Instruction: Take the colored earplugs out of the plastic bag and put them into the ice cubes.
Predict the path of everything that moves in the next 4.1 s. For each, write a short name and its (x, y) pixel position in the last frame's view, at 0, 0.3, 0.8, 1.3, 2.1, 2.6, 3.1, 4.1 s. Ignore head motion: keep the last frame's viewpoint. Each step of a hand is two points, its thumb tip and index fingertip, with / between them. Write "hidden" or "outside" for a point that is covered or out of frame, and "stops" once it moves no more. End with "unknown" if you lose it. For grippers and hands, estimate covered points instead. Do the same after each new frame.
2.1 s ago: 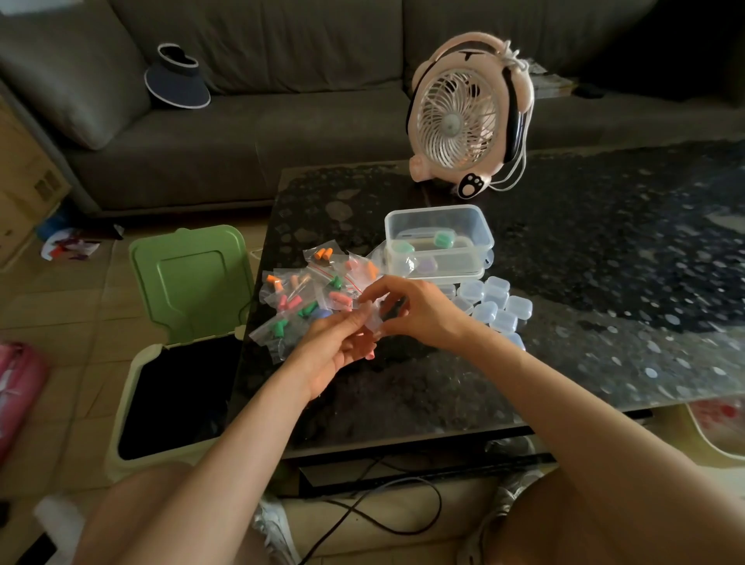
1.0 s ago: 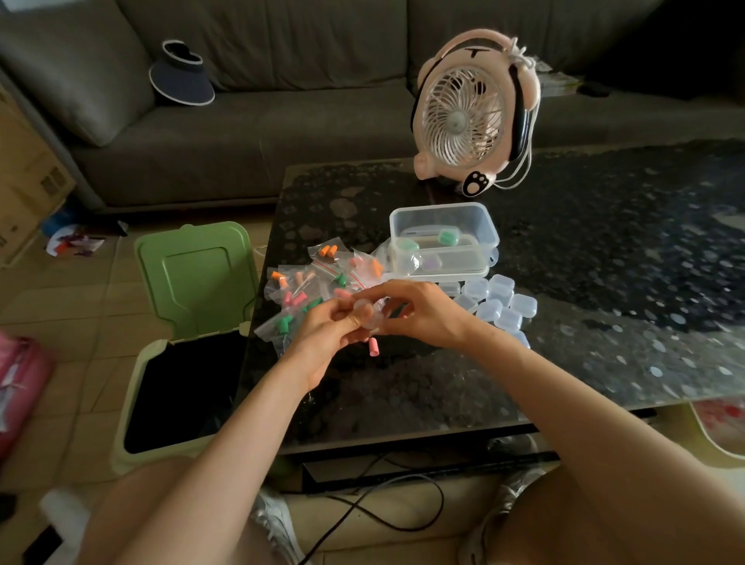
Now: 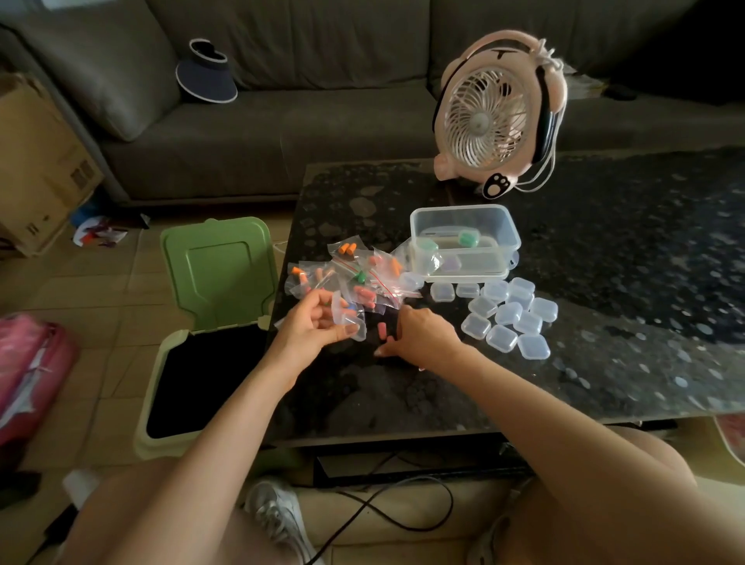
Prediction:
small clear plastic case: (349, 318) (353, 324) (353, 310) (354, 314) (368, 304) (390, 307) (473, 239) (451, 244)
pink earplug: hidden (381, 309) (364, 311) (360, 323) (374, 311) hidden hidden hidden
pink earplug: (382, 331) (382, 331) (382, 331) (379, 320) (375, 303) hidden hidden hidden
empty clear zip bag: (380, 280) (380, 280) (380, 280) (380, 280) (380, 280) (380, 280) (393, 282) (351, 259)
left hand: (360, 327)/(347, 306) (360, 334)/(348, 303) (365, 331)/(345, 304) (368, 327)/(345, 303) (386, 314)/(358, 281) (400, 319)/(381, 279) (399, 315)/(396, 294) (336, 294)/(336, 290)
right hand: (378, 348)/(403, 332) (382, 312)/(393, 314) (359, 313)/(361, 303) (386, 322)/(385, 316) (386, 275)/(386, 278) (393, 302)/(398, 289) (479, 232)/(488, 233) (434, 299)/(426, 285)

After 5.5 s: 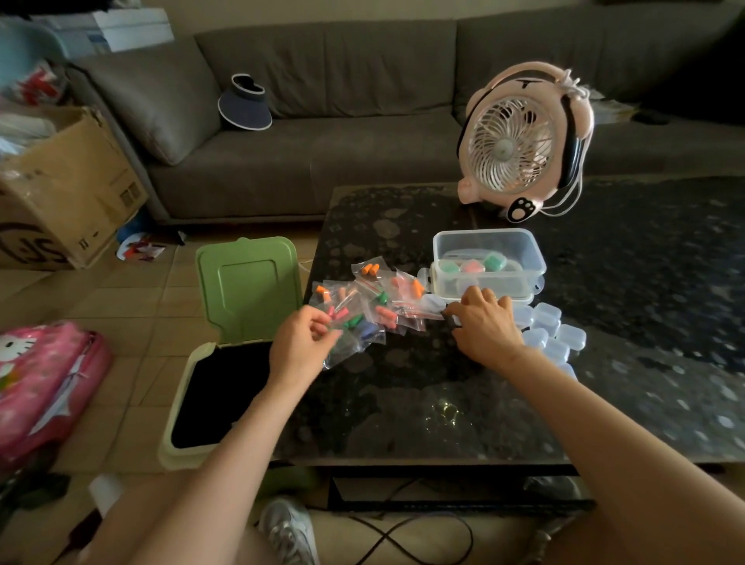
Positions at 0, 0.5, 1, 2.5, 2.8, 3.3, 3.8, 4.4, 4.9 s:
clear zip bag for green earplugs: (347, 339) (361, 343) (394, 314) (411, 379) (411, 385) (420, 379) (408, 378) (412, 375) (404, 365)
green earplug: hidden (362, 341) (408, 310) (419, 360) (419, 372) (429, 367) (416, 365) (427, 364) (413, 363)
green earplug: hidden (358, 349) (399, 320) (415, 369) (414, 378) (427, 375) (415, 378) (421, 375) (410, 370)
left hand: (341, 331)/(328, 323) (354, 324)/(345, 324) (368, 309)/(368, 308) (429, 342)/(397, 344) (435, 350)/(407, 348) (418, 341)/(419, 341) (429, 340)/(421, 330) (422, 338)/(424, 332) (411, 324)/(414, 328)
right hand: (454, 323)/(441, 304) (426, 328)/(412, 320) (411, 321)/(409, 330) (422, 346)/(415, 331) (421, 354)/(417, 340) (435, 345)/(425, 335) (434, 347)/(434, 343) (430, 341)/(438, 336) (431, 336)/(433, 338)

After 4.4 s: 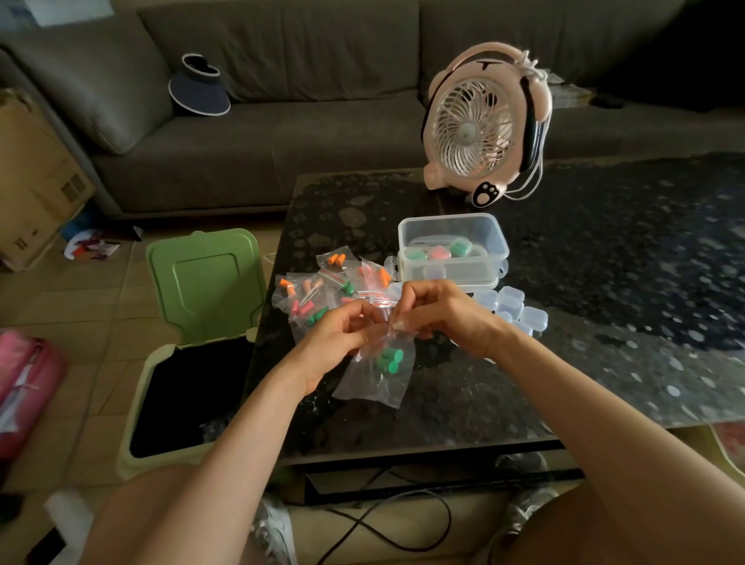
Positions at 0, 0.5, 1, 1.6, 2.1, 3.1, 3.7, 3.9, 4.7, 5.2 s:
clear zip bag for green earplugs: (377, 367) (369, 357) (385, 350) (380, 345) (372, 341) (371, 347) (348, 354) (351, 350) (360, 371) (360, 371)
green earplug: (393, 354) (380, 354) (399, 357) (392, 350) (378, 335) (385, 342) (425, 345) stops
green earplug: (388, 366) (377, 362) (393, 362) (387, 354) (375, 343) (380, 349) (405, 342) stops
small clear plastic case: hidden hidden (431, 303) (431, 303) (431, 303) (431, 303) (431, 303) (432, 305) (398, 301) (378, 325)
left hand: (387, 328)/(389, 322) (376, 314)/(379, 318) (381, 321)/(383, 330) (349, 321)/(340, 335) (365, 324)/(367, 328) (360, 341)/(356, 337) (342, 338)/(312, 323) (350, 329)/(318, 306) (381, 313)/(380, 315) (384, 322)/(387, 325)
right hand: (395, 331)/(402, 326) (396, 325)/(398, 328) (401, 335)/(401, 341) (409, 336)/(400, 343) (398, 344)/(386, 346) (388, 348)/(392, 342) (437, 305)/(429, 284) (429, 307)/(430, 284) (394, 312)/(389, 281) (375, 342)/(362, 306)

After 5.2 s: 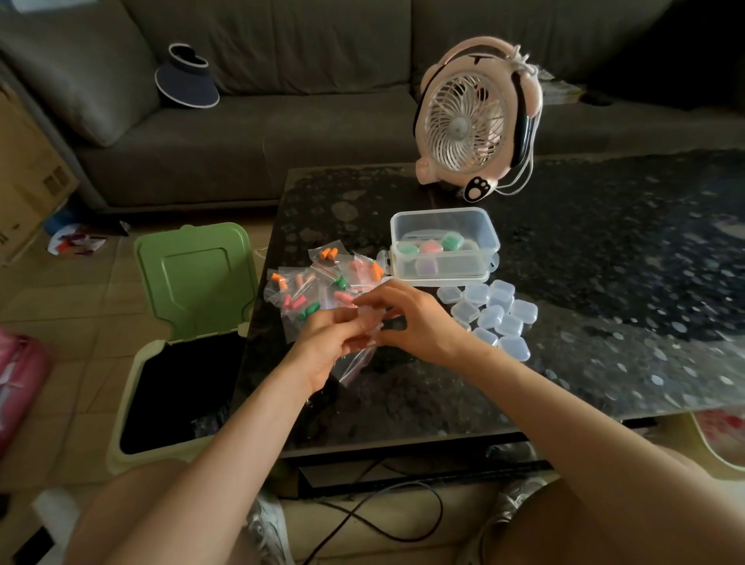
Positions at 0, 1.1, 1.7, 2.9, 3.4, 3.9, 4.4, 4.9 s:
clear zip bag for green earplugs: (353, 365) (353, 365) (353, 365) (353, 365) (353, 365) (353, 365) (353, 365) (356, 349)
green earplug: (417, 338) (417, 338) hidden (374, 316) (385, 323) (388, 320) (387, 312) hidden
green earplug: (397, 335) (397, 335) (397, 335) (385, 307) (378, 310) (377, 312) (381, 307) hidden
small clear plastic case: (370, 318) (391, 328) (363, 315) (369, 314) (374, 315) (374, 313) (383, 308) (433, 229)
left hand: (376, 315)/(379, 318) (385, 312)/(392, 317) (373, 317)/(360, 300) (388, 319)/(368, 297) (385, 323)/(370, 297) (385, 320)/(372, 291) (383, 311)/(370, 285) (378, 365)/(353, 341)
right hand: (367, 335)/(354, 299) (386, 306)/(371, 302) (417, 348)/(415, 330) (381, 315)/(383, 300) (384, 311)/(375, 299) (391, 308)/(384, 304) (387, 305)/(391, 286) (439, 236)/(453, 226)

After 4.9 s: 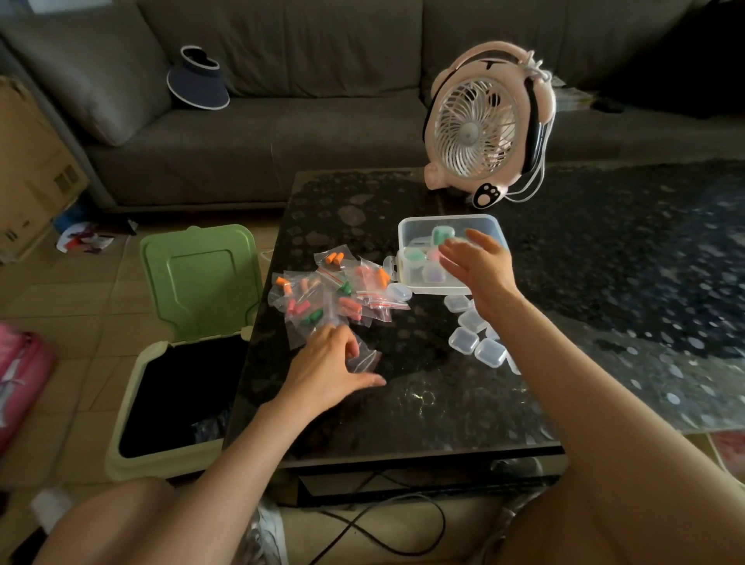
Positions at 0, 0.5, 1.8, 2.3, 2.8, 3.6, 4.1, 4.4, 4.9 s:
clear zip bag for green earplugs: (361, 359) (286, 326) hidden (208, 431) (208, 431) (208, 431) hidden hidden hidden
clear zip bag for green earplugs: (307, 324) (307, 324) (317, 322) (375, 346) (396, 345) (380, 361) (377, 373) (380, 382) (395, 380)
green earplug: (315, 315) (315, 315) (324, 318) (370, 341) (380, 336) (367, 350) (363, 362) (369, 375) (386, 380)
green earplug: (307, 322) (307, 322) (316, 326) (372, 350) (381, 350) (373, 363) (365, 376) (372, 388) (389, 389)
left hand: (383, 374)/(358, 350) (287, 319)/(286, 320) (288, 331)/(278, 310) (374, 322)/(359, 290) (377, 306)/(385, 297) (384, 319)/(369, 327) (394, 327)/(370, 329) (390, 336)/(385, 332) (383, 346)/(379, 344)
right hand: (448, 243)/(463, 234) (383, 309)/(372, 307) (367, 328)/(347, 311) (395, 307)/(390, 304) (397, 313)/(395, 302) (389, 325)/(386, 307) (383, 344)/(386, 340) (386, 347)/(389, 348) (398, 356)/(388, 342)

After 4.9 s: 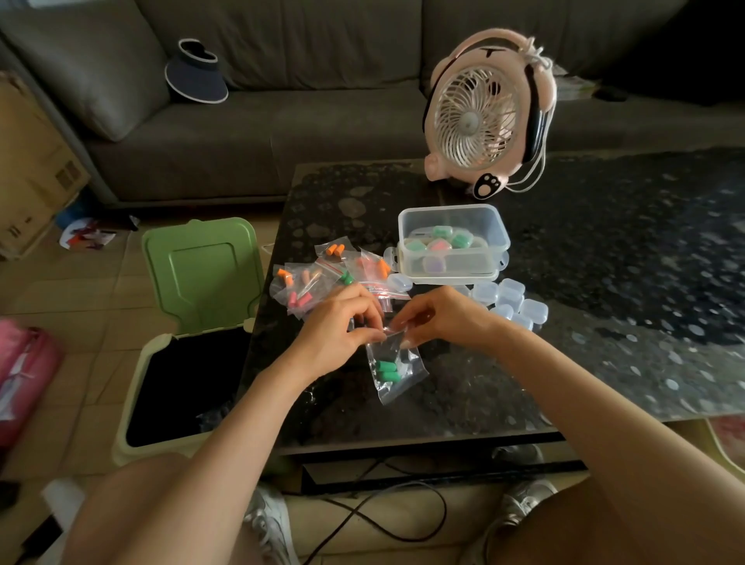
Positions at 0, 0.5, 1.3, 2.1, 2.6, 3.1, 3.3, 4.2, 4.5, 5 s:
clear zip bag for green earplugs: (395, 366) (387, 329) (388, 325) (391, 317) (393, 309) (370, 283) (380, 291) (321, 299) (302, 314) (302, 314)
green earplug: (387, 367) (384, 331) (398, 334) (399, 323) (392, 329) (384, 334) (384, 334) (384, 334) hidden hidden
green earplug: (390, 376) (389, 340) (387, 333) (384, 337) (387, 347) stops
small clear plastic case: (464, 332) (464, 332) (464, 332) (464, 332) (464, 332) (464, 332) (458, 333) (400, 305) (385, 311) (380, 317)
left hand: (383, 335)/(379, 333) (363, 298)/(357, 302) (358, 294)/(361, 307) (363, 315)/(368, 324) (372, 314)/(378, 325) (359, 298)/(363, 293) (345, 295)/(344, 295) (320, 309)/(299, 290) (404, 333)/(391, 290) (396, 333)/(384, 304)
right hand: (399, 344)/(389, 331) (407, 325)/(408, 327) (403, 316)/(404, 315) (418, 311)/(426, 312) (422, 291)/(426, 295) (442, 325)/(434, 310) (450, 329)/(440, 311) (394, 298)/(395, 287) (384, 306)/(381, 290) (374, 311)/(371, 302)

